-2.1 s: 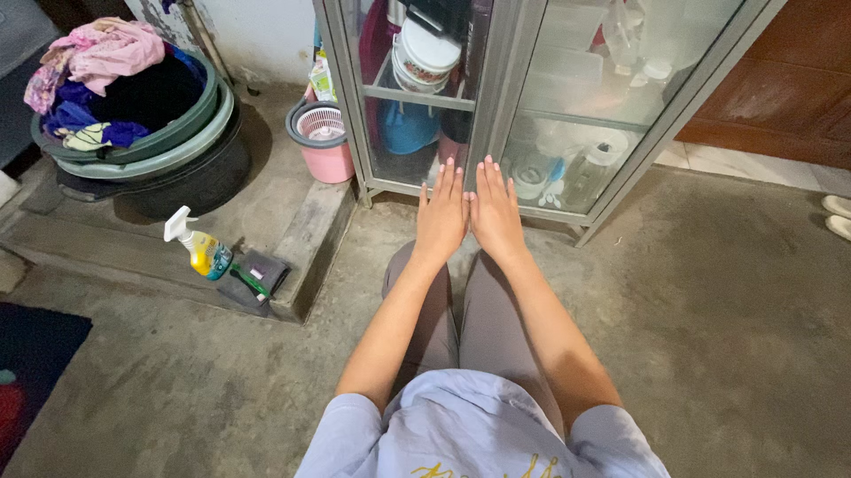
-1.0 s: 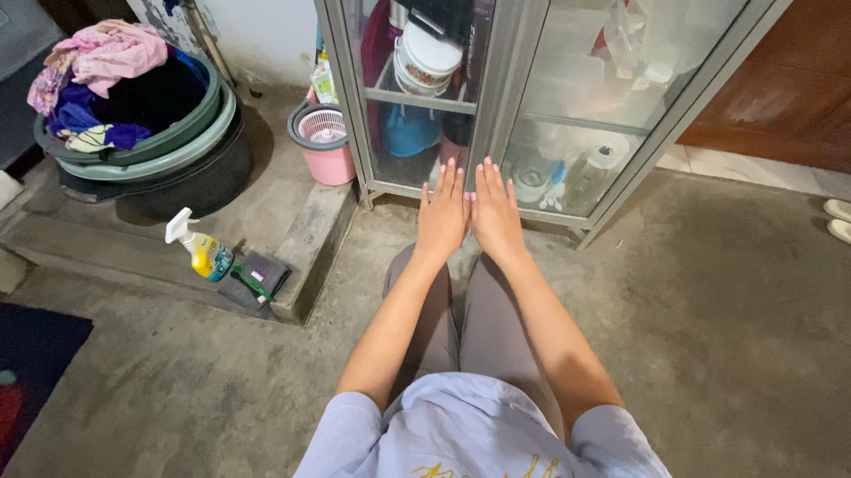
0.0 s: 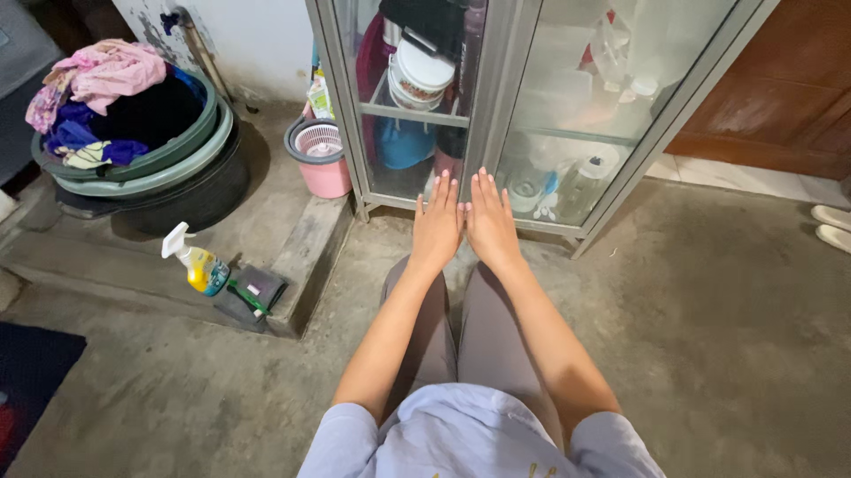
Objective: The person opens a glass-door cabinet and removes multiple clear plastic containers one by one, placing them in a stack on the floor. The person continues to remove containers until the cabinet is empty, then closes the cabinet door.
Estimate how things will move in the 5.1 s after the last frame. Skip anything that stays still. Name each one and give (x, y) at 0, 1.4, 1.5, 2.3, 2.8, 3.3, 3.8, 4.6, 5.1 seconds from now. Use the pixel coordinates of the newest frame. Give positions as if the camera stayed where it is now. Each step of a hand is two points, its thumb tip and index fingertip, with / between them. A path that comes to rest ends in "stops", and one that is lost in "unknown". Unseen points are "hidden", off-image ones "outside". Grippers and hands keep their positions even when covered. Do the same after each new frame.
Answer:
metal-framed glass cabinet door with knob: (605, 93) (605, 93) (605, 93) outside outside outside outside (644, 11) (657, 41)
left hand: (461, 208)/(452, 182) (511, 41)/(509, 18) (505, 25)/(505, 7) (493, 19)/(497, 11) (491, 22)/(497, 16) (493, 27)/(498, 17) (494, 36)/(500, 26) (502, 95)/(513, 84) (520, 112)/(537, 107)
right hand: (470, 205)/(477, 178) (527, 33)/outside (522, 15)/outside outside outside outside (525, 1)/outside (524, 72)/(556, 48) (549, 99)/(581, 67)

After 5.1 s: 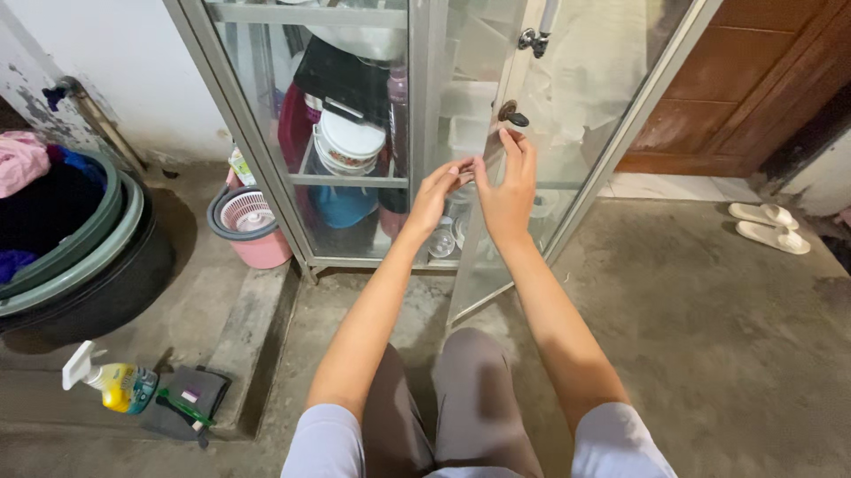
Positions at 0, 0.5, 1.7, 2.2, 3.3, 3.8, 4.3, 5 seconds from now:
metal-framed glass cabinet door with knob: (572, 117) (597, 136) (737, 209) (741, 198) (726, 185) (731, 192) (737, 181) (737, 181)
left hand: (454, 168)/(470, 159) (512, 192)/(524, 182) (681, 247)/(726, 218) (697, 238)/(740, 209) (683, 213)/(712, 185) (681, 212)/(708, 185) (675, 214)/(682, 180) (610, 212)/(612, 178)
right hand: (479, 160)/(505, 129) (539, 199)/(565, 173) (808, 299)/(845, 271) (823, 283)/outside (835, 249)/outside (835, 255)/outside (785, 229)/(845, 194) (646, 220)/(680, 186)

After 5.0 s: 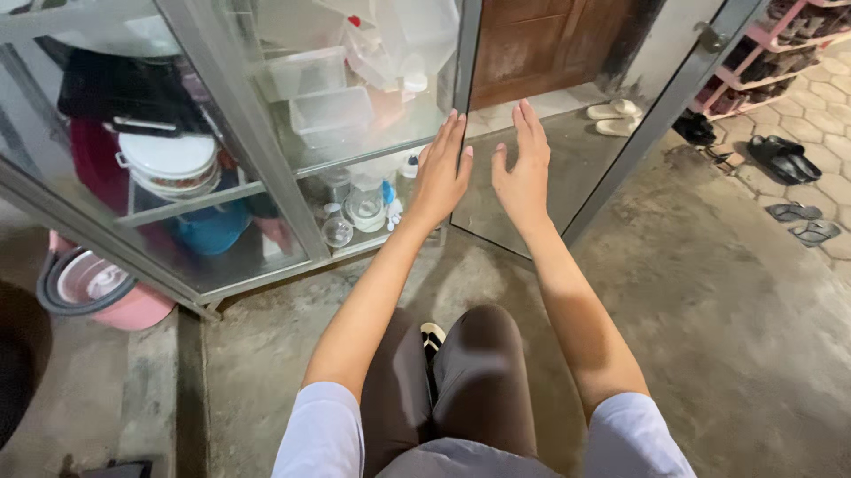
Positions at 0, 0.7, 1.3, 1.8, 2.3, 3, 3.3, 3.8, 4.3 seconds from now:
large square clear plastic container: (419, 27) (419, 27) (419, 27) (419, 27) (419, 27) (419, 27) (419, 27) (419, 27) outside
left hand: (469, 151)/(461, 116) (389, 178)/(374, 148) (350, 176)/(337, 149) (354, 144)/(343, 118) (374, 137)/(363, 110) (373, 118)/(364, 98) (381, 74)/(379, 58) (414, 42)/(412, 23) (412, 54)/(408, 34)
right hand: (501, 149)/(518, 107) (430, 174)/(436, 145) (381, 173)/(385, 145) (374, 140)/(375, 118) (399, 131)/(401, 107) (392, 114)/(391, 91) (417, 68)/(417, 50) (436, 37)/(448, 20) (431, 48)/(448, 27)

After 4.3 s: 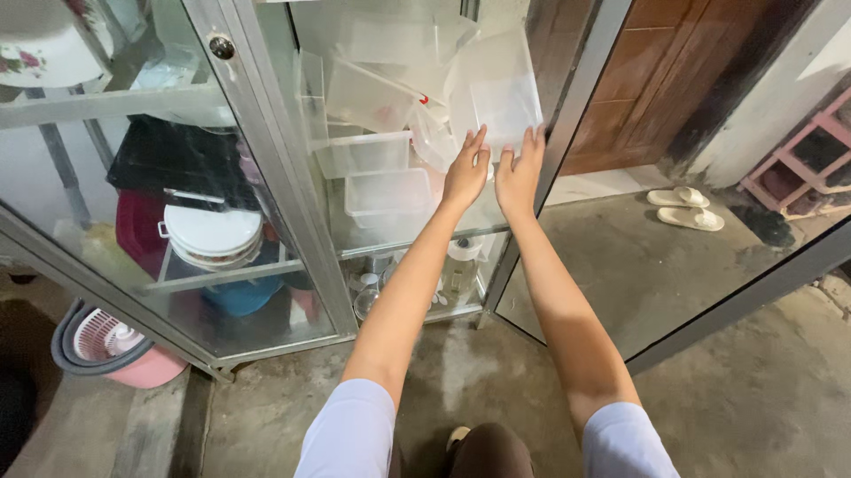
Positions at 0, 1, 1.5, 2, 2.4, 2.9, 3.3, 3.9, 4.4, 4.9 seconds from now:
large square clear plastic container: (495, 93) (449, 105) (447, 106) (459, 116) (455, 129) (449, 155) (441, 195) (407, 260) (361, 295) (313, 328)
left hand: (485, 149)/(483, 127) (472, 157)/(414, 155) (452, 160)/(409, 157) (428, 167)/(394, 159) (408, 179)/(392, 164) (386, 211)/(391, 201) (377, 245)/(392, 240) (343, 311)/(350, 289) (308, 348)/(312, 323) (270, 388)/(275, 364)
right hand: (510, 148)/(530, 128) (478, 174)/(475, 147) (465, 182)/(459, 153) (490, 172)/(504, 147) (501, 183)/(521, 163) (504, 205)/(517, 188) (502, 247)/(514, 227) (480, 301)/(492, 278) (442, 326)/(452, 304) (401, 349)/(412, 325)

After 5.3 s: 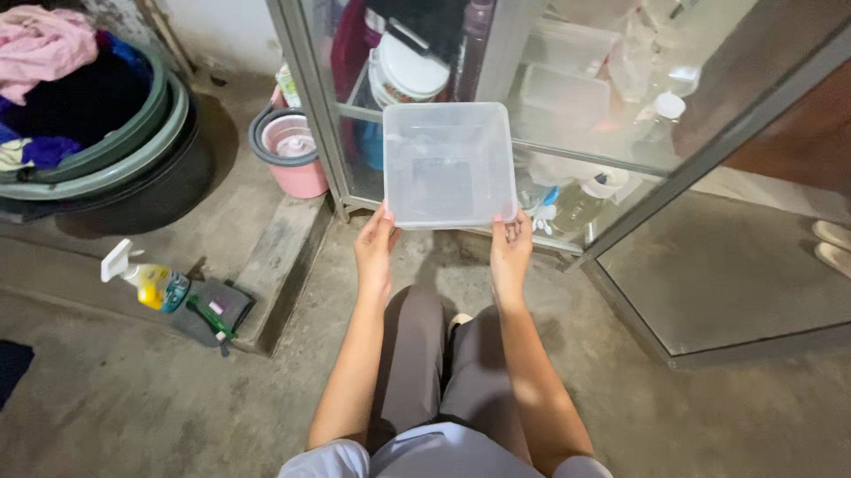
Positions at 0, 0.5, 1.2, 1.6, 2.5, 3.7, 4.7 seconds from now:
large square clear plastic container: (448, 165) (385, 177) (304, 196) (280, 209) (273, 223) (281, 223) (281, 223)
left hand: (387, 215)/(387, 202) (337, 231)/(338, 218) (275, 255)/(274, 246) (262, 261)/(260, 255) (266, 268)/(265, 265) (264, 257)/(262, 254) (389, 188)/(395, 175)
right hand: (497, 219)/(508, 205) (441, 215)/(448, 203) (360, 212)/(365, 199) (330, 215)/(340, 201) (310, 222)/(317, 204) (329, 235)/(335, 209) (419, 198)/(423, 169)

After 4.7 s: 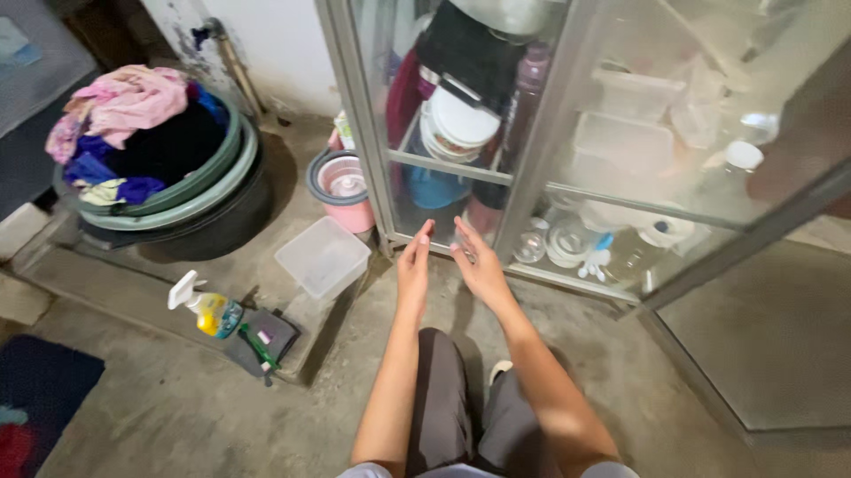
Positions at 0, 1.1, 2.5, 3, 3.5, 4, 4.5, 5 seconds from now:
rectangular clear plastic container: (633, 93) (633, 93) (610, 118) (615, 119) (622, 119) (636, 115) (637, 138) (635, 155)
left hand: (424, 238)/(430, 224) (588, 156)/(594, 149) (579, 108)/(553, 102) (583, 117)/(560, 107) (589, 125)/(565, 113) (594, 131)/(571, 112) (597, 154)/(576, 125) (590, 178)/(575, 150)
right hand: (453, 248)/(459, 219) (642, 170)/(645, 151) (642, 131)/(653, 125) (654, 132)/(668, 121) (668, 132)/(686, 113) (678, 138)/(698, 117) (685, 163)/(702, 140) (678, 195)/(693, 175)

